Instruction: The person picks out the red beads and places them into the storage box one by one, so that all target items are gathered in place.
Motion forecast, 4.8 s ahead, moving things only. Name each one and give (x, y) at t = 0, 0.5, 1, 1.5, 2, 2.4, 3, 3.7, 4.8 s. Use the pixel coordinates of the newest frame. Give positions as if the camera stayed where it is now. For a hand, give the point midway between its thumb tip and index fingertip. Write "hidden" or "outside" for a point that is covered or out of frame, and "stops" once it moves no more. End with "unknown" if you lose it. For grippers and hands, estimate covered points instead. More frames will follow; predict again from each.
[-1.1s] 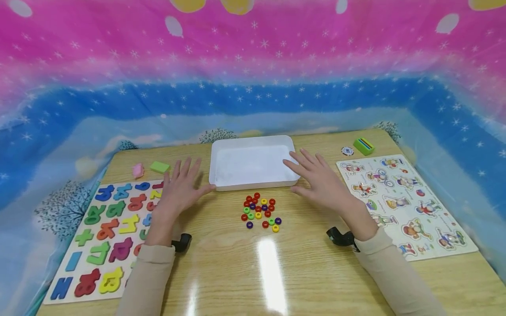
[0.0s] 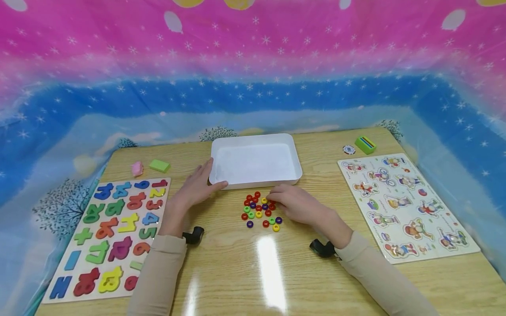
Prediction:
red bead: (272, 202) (273, 201) (272, 180) (269, 165) stops
red bead: (272, 207) (272, 207) (272, 207) (272, 207) (272, 207) (272, 207) (272, 207) (271, 203) (274, 164)
right hand: (272, 201) (274, 202) (270, 183) (267, 167) (267, 165) (267, 175) (270, 206) (271, 205) (274, 167)

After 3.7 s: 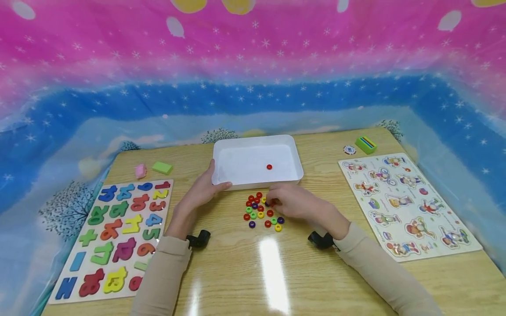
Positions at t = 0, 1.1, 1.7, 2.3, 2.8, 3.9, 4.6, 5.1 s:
red bead: (273, 204) (276, 165) stops
red bead: (270, 213) (270, 213) (270, 213) (270, 213) (268, 211) (262, 163) stops
right hand: (272, 206) (276, 167) (272, 180) (268, 213) (267, 213) (261, 165) (267, 170) (268, 194)

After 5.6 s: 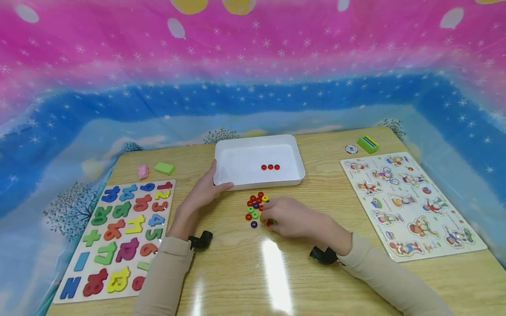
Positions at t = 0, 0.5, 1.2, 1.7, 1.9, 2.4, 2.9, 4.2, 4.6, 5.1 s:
red bead: (270, 223) (269, 222) (271, 178) (279, 159) (281, 159) stops
red bead: (260, 194) (260, 194) (260, 194) (260, 194) (260, 194) (260, 194) (260, 194) (260, 194) (257, 185) (273, 157)
right hand: (267, 225) (268, 224) (270, 183) (278, 161) (281, 161) (281, 164) (272, 185) (259, 197) (259, 187) (273, 158)

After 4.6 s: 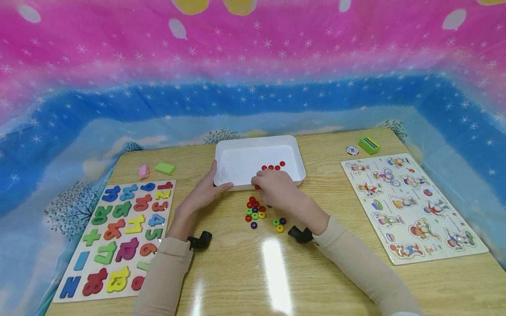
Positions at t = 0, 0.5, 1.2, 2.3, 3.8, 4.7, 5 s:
red bead: (258, 186) (273, 158) stops
red bead: (262, 209) (262, 209) (262, 209) (262, 209) (265, 160) stops
right hand: (259, 188) (274, 159) (274, 160) (261, 211) (265, 163) (259, 173) (256, 195)

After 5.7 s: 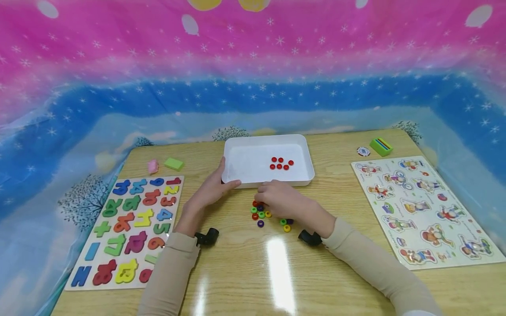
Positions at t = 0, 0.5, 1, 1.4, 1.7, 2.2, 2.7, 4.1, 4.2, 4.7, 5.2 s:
red bead: (263, 203) (265, 167) stops
red bead: (259, 197) (259, 197) (259, 197) (259, 197) (259, 197) (259, 198) (260, 185) (267, 165) stops
right hand: (262, 204) (264, 170) (266, 166) (260, 179) (258, 193) (261, 202) (261, 190) (260, 184) (258, 190) (254, 206) (254, 202)

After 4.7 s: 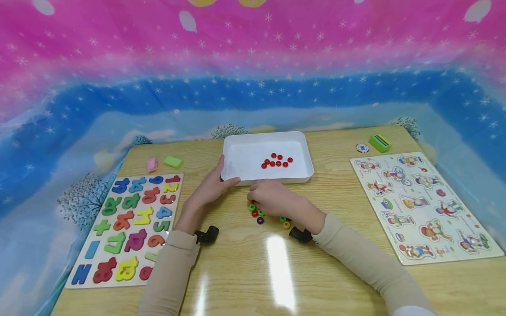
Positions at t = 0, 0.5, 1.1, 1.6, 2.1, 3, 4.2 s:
red bead: (255, 201) (254, 199) (272, 165) stops
red bead: (255, 213) (255, 213) (255, 213) (255, 213) (255, 213) (252, 212) (279, 165)
right hand: (254, 203) (254, 200) (271, 168) (271, 167) (261, 185) (255, 213) (280, 169)

